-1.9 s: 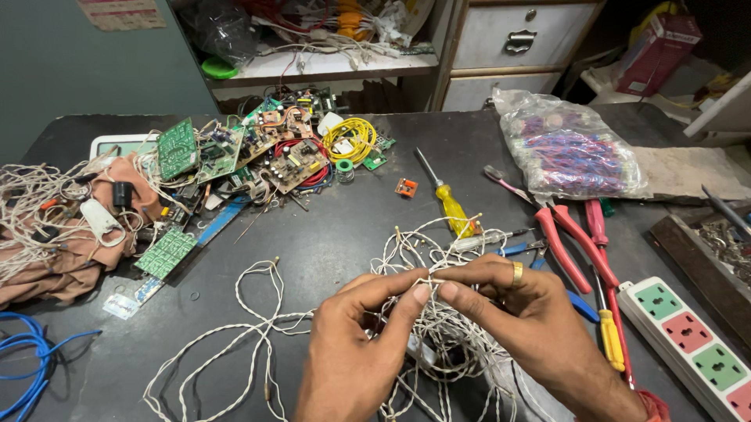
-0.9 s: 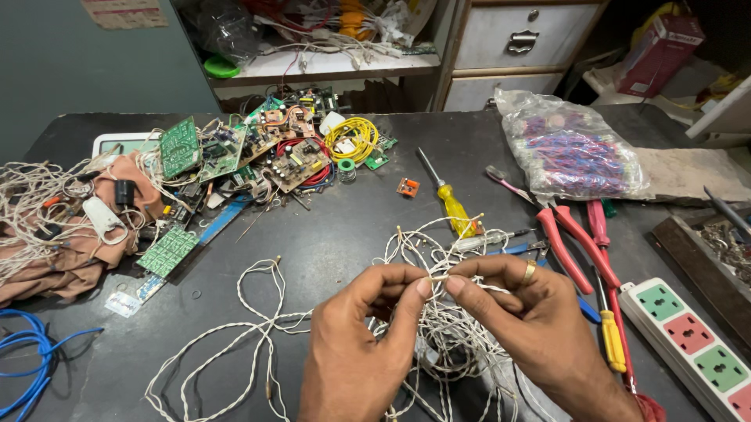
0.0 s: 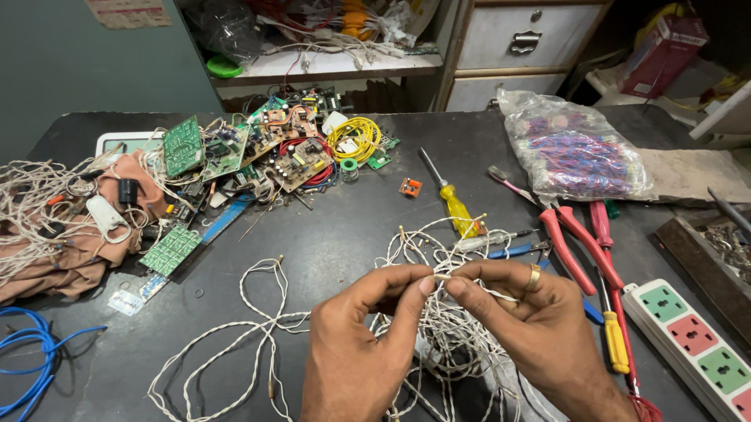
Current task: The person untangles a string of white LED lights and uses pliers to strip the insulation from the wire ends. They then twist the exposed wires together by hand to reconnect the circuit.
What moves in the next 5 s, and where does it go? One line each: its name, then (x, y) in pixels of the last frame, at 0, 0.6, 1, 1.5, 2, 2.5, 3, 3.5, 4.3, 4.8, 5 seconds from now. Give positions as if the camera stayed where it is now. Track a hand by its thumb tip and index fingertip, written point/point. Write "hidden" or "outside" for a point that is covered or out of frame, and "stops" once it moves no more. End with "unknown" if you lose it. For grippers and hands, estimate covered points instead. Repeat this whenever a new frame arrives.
left hand: (424, 285)/(425, 266) (425, 288)/(426, 264) (424, 283)/(425, 264) (427, 288)/(425, 261) (420, 284)/(423, 268) (424, 290)/(425, 266) (430, 300)/(423, 259) (428, 301)/(424, 260) (422, 289)/(425, 270) stops
right hand: (467, 296)/(459, 276) (469, 296)/(459, 274) (461, 297)/(454, 276) (462, 293)/(455, 272) (459, 295)/(451, 276) (465, 294)/(451, 272) (457, 305)/(444, 280) (457, 302)/(445, 279) (457, 299)/(449, 282) (454, 301)/(448, 288) (455, 305)/(449, 291)

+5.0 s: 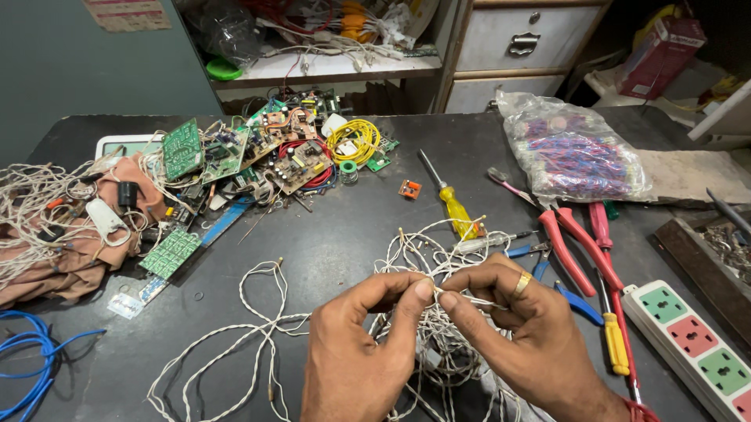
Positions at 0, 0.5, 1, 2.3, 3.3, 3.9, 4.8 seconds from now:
left hand: (424, 288)/(423, 275) (420, 294)/(418, 281) (424, 295)/(415, 290) (427, 303)/(416, 291) (412, 291)/(409, 278) (415, 294)/(415, 276) (427, 313)/(406, 311)
right hand: (455, 308)/(448, 293) (459, 300)/(449, 286) (454, 304)/(445, 292) (453, 304)/(447, 294) (459, 297)/(447, 279) (453, 292)/(448, 284) (444, 327)/(435, 311)

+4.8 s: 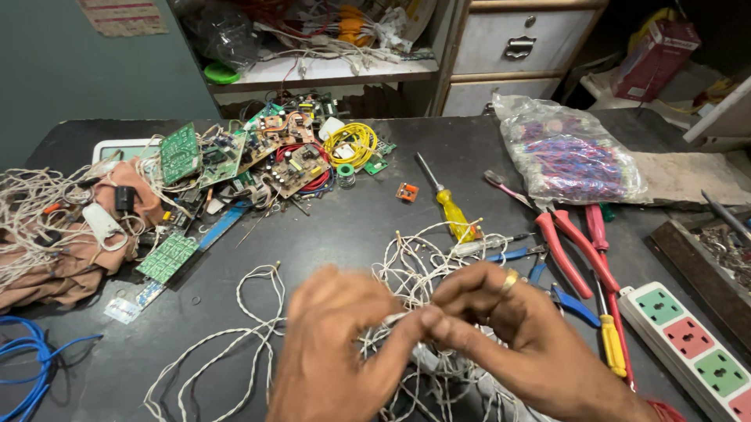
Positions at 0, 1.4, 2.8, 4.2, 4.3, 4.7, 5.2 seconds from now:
tangled white LED light string: (429, 328) (427, 318) (425, 318) (428, 321) (425, 322) (443, 318) (445, 315)
blue-handled wire stripper pliers: (562, 302) (562, 302) (562, 302) (562, 302) (562, 302) (562, 302) (571, 287)
left hand: (427, 315)/(406, 313) (393, 325)/(393, 313) (409, 297)/(412, 283) (416, 290)/(421, 294) (410, 286)/(414, 293) (398, 278)/(406, 281) (405, 283)/(411, 284)
right hand: (444, 329)/(435, 313) (457, 313)/(438, 300) (447, 304)/(433, 294) (433, 317)/(426, 306) (435, 316)/(427, 298) (542, 346)/(559, 288) (537, 278)/(548, 262)

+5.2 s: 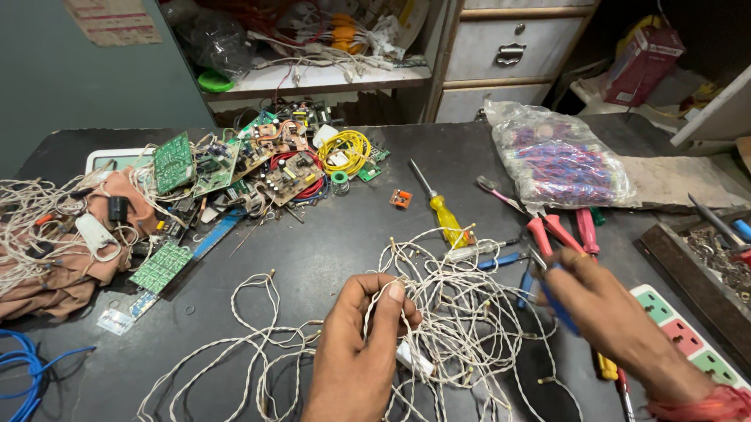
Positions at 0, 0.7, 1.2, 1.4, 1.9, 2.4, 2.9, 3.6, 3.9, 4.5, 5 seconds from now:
tangled white LED light string: (437, 322) (429, 326) (428, 324) (420, 322) (416, 325) (419, 328) (428, 322) (429, 312) (435, 326) (417, 322) (413, 326)
blue-handled wire stripper pliers: (554, 295) (476, 296) (460, 301) (443, 321) (439, 325) (436, 324) (489, 276) (482, 296) (486, 293) (452, 314) (436, 327)
left hand: (397, 291)/(403, 293) (418, 304)/(425, 301) (403, 293)/(409, 289) (402, 294)/(409, 289) (404, 294)/(407, 292) (408, 299)/(406, 292) (409, 297)/(409, 297) (427, 330)/(420, 312) (421, 311)/(421, 306) (398, 298)/(401, 303) (404, 305)/(403, 309)
right hand: (527, 284)/(538, 268) (440, 306)/(435, 300) (447, 314)/(445, 267) (444, 341)/(432, 272) (443, 346)/(428, 270) (443, 348)/(431, 279) (471, 298)/(466, 266) (443, 308)/(440, 297) (447, 306)/(444, 298) (435, 324)/(429, 276) (432, 343)/(419, 279)

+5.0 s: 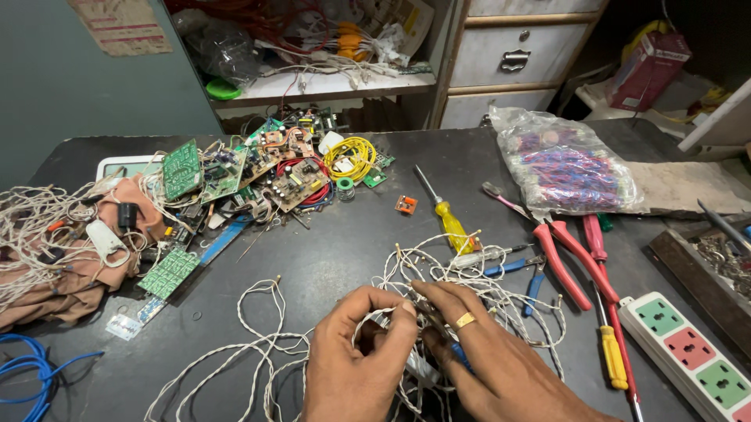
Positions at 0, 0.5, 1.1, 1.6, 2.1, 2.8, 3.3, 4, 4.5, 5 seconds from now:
tangled white LED light string: (420, 333) (420, 327) (441, 325) (425, 328) (423, 329) (427, 333) stops
blue-handled wire stripper pliers: (444, 334) (439, 334) (547, 292) (554, 303) stops
left hand: (412, 312)/(410, 316) (410, 312)/(409, 314) (399, 295)/(410, 297) (404, 304)/(414, 297) (408, 307)/(413, 300) (420, 312)/(421, 303) (421, 314)/(419, 300) (422, 314)/(423, 292) (423, 310)/(424, 290) (422, 310)/(421, 299)
right hand: (440, 351)/(426, 286) (430, 350)/(430, 308) (510, 294)/(534, 269) (438, 323)/(435, 313) (442, 327)/(434, 310) (439, 326)/(428, 310) (439, 324)/(429, 310) (442, 319)/(433, 308) (442, 311)/(434, 310) (433, 317)/(433, 312)

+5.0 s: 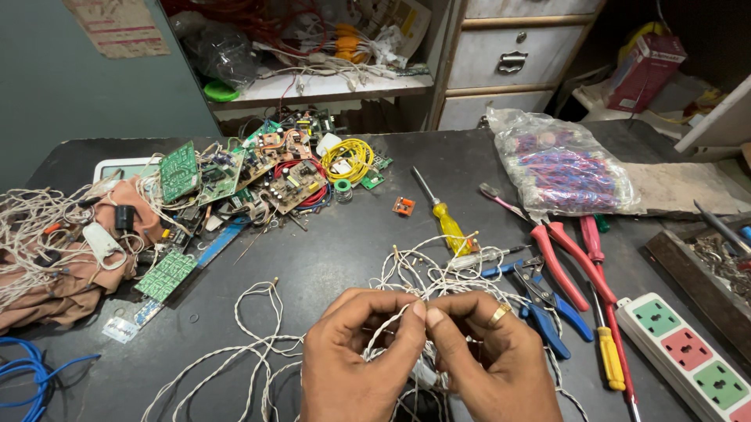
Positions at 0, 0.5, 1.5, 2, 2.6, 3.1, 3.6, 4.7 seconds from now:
tangled white LED light string: (427, 338) (425, 338) (433, 339) (435, 334) (444, 337) (423, 330) (426, 332) (431, 337)
left hand: (418, 312)/(417, 302) (415, 319)/(415, 315) (426, 333)/(416, 318) (414, 321)/(415, 313) (435, 334)/(433, 325) (407, 309)/(409, 301) (388, 303)/(412, 305) (419, 334)/(424, 323)
right hand: (429, 319)/(429, 314) (436, 329)/(432, 308) (441, 324)/(437, 327) (450, 334)/(440, 299) (453, 315)/(460, 315) (449, 331)/(440, 313) (454, 314)/(446, 303) (442, 330)/(441, 318)

